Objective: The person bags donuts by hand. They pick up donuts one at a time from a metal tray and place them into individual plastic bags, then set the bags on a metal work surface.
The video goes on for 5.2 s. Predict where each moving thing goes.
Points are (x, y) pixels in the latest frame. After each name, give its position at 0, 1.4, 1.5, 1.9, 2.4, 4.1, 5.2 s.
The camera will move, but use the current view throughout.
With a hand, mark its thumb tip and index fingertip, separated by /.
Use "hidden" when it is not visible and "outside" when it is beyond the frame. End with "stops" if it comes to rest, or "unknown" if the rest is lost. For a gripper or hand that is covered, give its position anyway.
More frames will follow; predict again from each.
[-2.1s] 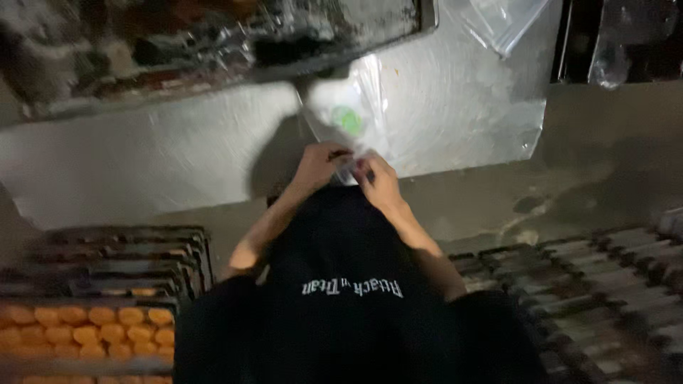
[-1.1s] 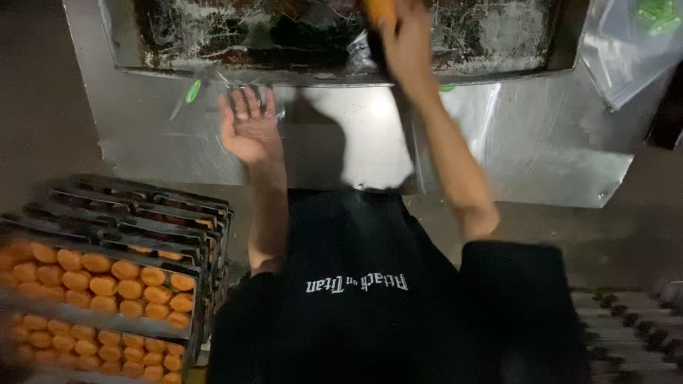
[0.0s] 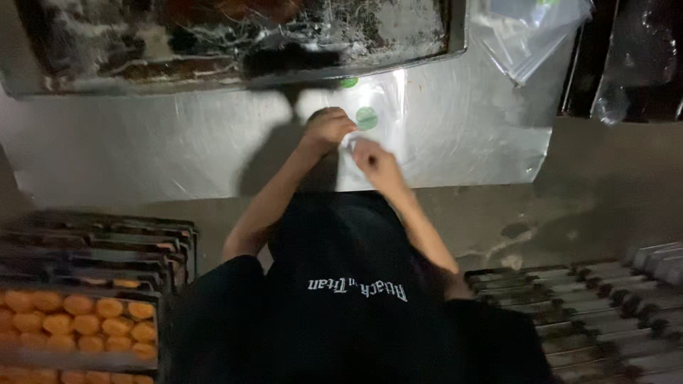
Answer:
clear bag with green label: (361, 119) (138, 95) (162, 75) (251, 61) hidden hidden hidden
clear bag with green label: hidden (344, 95) (344, 95) (344, 95) (358, 113) (123, 108) hidden
clear bag with green label: hidden hidden hidden hidden hidden (329, 92) (342, 109)
golden round donut: hidden (275, 42) (230, 101) (265, 71) hidden hidden hidden
left hand: (351, 129)/(353, 126) (153, 102)/(147, 80) (178, 101)/(170, 68) (301, 118)/(315, 114) (359, 142)/(365, 139) (134, 108)/(125, 83) (334, 138)/(333, 134)
right hand: (352, 153)/(357, 140) (273, 53)/(308, 19) (245, 105)/(255, 73) (293, 114)/(306, 89) (364, 137)/(370, 122) outside (341, 140)/(347, 127)

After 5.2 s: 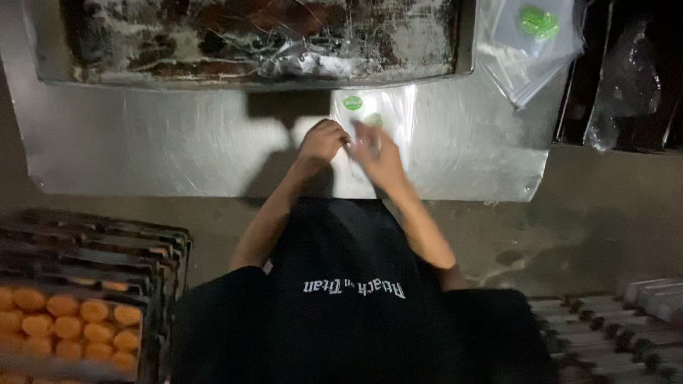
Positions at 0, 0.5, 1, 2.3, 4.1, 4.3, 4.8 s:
clear bag with green label: (354, 119) (362, 150) (243, 116) hidden hidden hidden hidden
clear bag with green label: hidden hidden hidden (365, 136) (102, 82) (152, 43) hidden
golden round donut: hidden hidden hidden hidden (178, 95) (199, 86) hidden
left hand: (345, 144)/(344, 141) (380, 173)/(376, 171) (249, 118)/(254, 109) (374, 171)/(375, 161) (130, 106)/(136, 87) (175, 92)/(187, 69) (306, 159)/(310, 154)
right hand: (355, 143)/(362, 131) (380, 174)/(384, 176) (280, 103)/(276, 86) (396, 43)/(410, 18) (202, 115)/(195, 94) (210, 115)/(192, 88) outside

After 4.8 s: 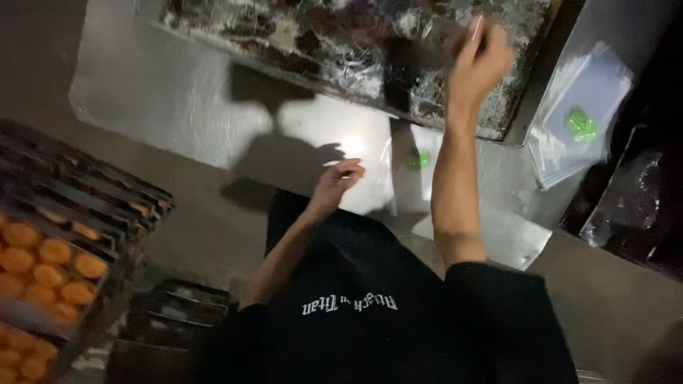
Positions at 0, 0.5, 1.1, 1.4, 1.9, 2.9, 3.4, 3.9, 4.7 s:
metal tray of donuts: hidden hidden (240, 63) (249, 124) (236, 143) (262, 94) (325, 47) (234, 15) (320, 24)
golden round donut: hidden hidden hidden (301, 74) (294, 109) (348, 160) (406, 91) (405, 88) (404, 84)
golden round donut: hidden hidden (262, 141) (262, 141) (208, 269) (99, 130) outside outside outside
golden round donut: hidden hidden (265, 102) (265, 102) (227, 231) (172, 130) outside outside outside
golden round donut: hidden hidden (278, 31) (278, 31) (268, 173) (277, 153) (329, 49) (326, 48) (320, 48)
golden round donut: hidden hidden hidden (288, 104) (275, 139) (311, 149) (370, 69) (370, 66) (370, 61)
darker brown round donut: hidden hidden hidden (309, 39) (303, 72) (383, 159) (438, 109) (441, 103) (446, 94)
left hand: (359, 175)/(361, 172) (248, 222)/(240, 217) (243, 212)/(247, 210) (217, 228)/(221, 229) (198, 256)/(202, 258) (24, 69)/(28, 76) (73, 73)/(51, 44) (100, 178)/(97, 167) (410, 164)/(412, 141)
right hand: (476, 21)/(470, 29) (290, 196)/(292, 165) (342, 168)/(351, 159) (317, 123)/(323, 139) (301, 138)/(308, 138) (336, 178)/(338, 176) (350, 81)/(385, 112) (339, 81)/(344, 87) (424, 169)/(449, 173)

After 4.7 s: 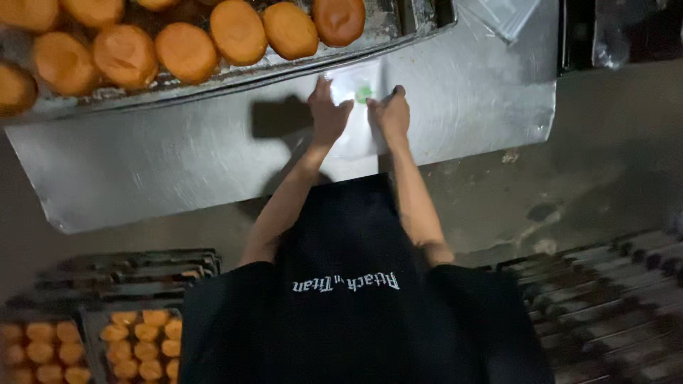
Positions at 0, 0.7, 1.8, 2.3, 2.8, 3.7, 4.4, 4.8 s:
small stack of clear plastic bags: (361, 105) (330, 110) stops
clear bag with green label: hidden (328, 117) (153, 138) (166, 95) (254, 94) hidden hidden hidden
clear bag with green label: hidden hidden hidden hidden hidden (303, 139) (70, 213) (27, 195)
golden round donut: (290, 30) (290, 30) (287, 25) (238, 133) (265, 102) hidden hidden hidden
golden round donut: (11, 89) (11, 89) (11, 89) (11, 89) (11, 89) (11, 89) outside (121, 35)
left hand: (354, 103)/(340, 80) (331, 149)/(331, 147) (171, 148)/(160, 130) (213, 149)/(187, 98) (282, 130)/(299, 119) (341, 152)/(344, 159) (79, 223)/(73, 209) (46, 198)/(37, 179)
right hand: (370, 100)/(399, 88) (365, 134)/(375, 134) (274, 48)/outside (238, 158)/(240, 118) (293, 137)/(303, 103) (347, 149)/(349, 149) (7, 83)/(7, 83) (148, 85)/(109, 49)

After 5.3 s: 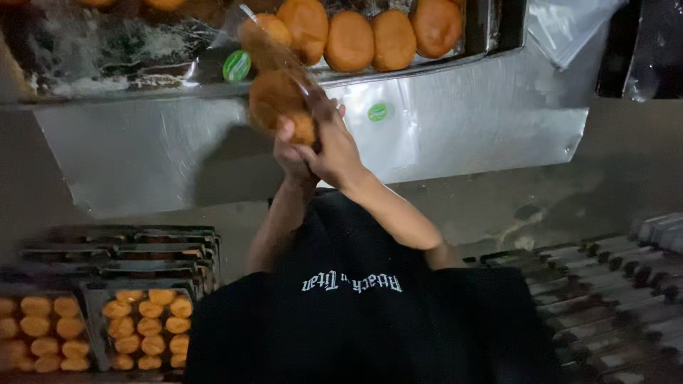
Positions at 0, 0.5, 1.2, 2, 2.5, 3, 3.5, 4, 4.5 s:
clear bag with green label: hidden (369, 120) (338, 121) (173, 112) (353, 113) hidden hidden hidden hidden
clear bag with green label: hidden hidden hidden hidden hidden (382, 139) (385, 82) (207, 106) (317, 76)
golden round donut: (265, 34) (265, 34) (265, 34) (260, 111) (347, 116) hidden hidden hidden hidden
golden round donut: (349, 41) (349, 41) (349, 41) (349, 41) (349, 41) (349, 41) (349, 41) (350, 38) (325, 84)
left hand: (303, 133)/(300, 109) (387, 152)/(386, 149) (381, 157)/(381, 151) (222, 147)/(189, 105) (379, 168)/(374, 145) (394, 163)/(394, 160) (383, 145)/(372, 131) (216, 116)/(192, 93) (350, 122)/(358, 121)
right hand: (303, 148)/(324, 105) (395, 91)/(426, 46) (377, 106)/(356, 109) (269, 127)/(282, 82) (370, 89)/(370, 90) (387, 180)/(387, 172) (435, 110)/(402, 85) (353, 48)/(379, 33) (370, 111)/(381, 79)

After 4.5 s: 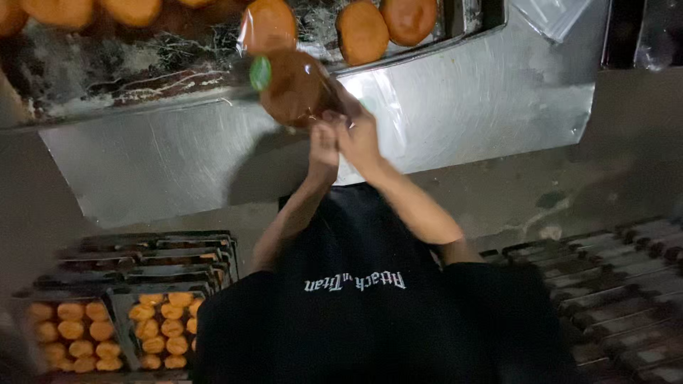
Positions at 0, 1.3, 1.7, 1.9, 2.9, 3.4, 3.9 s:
clear bag with green label: hidden (330, 82) (229, 119) (184, 131) hidden hidden hidden
clear bag with green label: hidden hidden (274, 138) (274, 138) (287, 144) (323, 145) (244, 125)
golden round donut: (363, 32) (363, 32) (352, 38) (347, 44) hidden hidden hidden
left hand: (325, 124)/(336, 121) (329, 137)/(321, 112) (234, 138)/(222, 111) (192, 155)/(182, 130) (301, 167)/(300, 164) (357, 159)/(354, 157) (259, 130)/(252, 110)
right hand: (334, 111)/(342, 78) (388, 117)/(356, 95) (353, 53)/(337, 18) (344, 59)/(363, 26) (304, 170)/(308, 164) (359, 166)/(359, 164) (357, 76)/(362, 51)

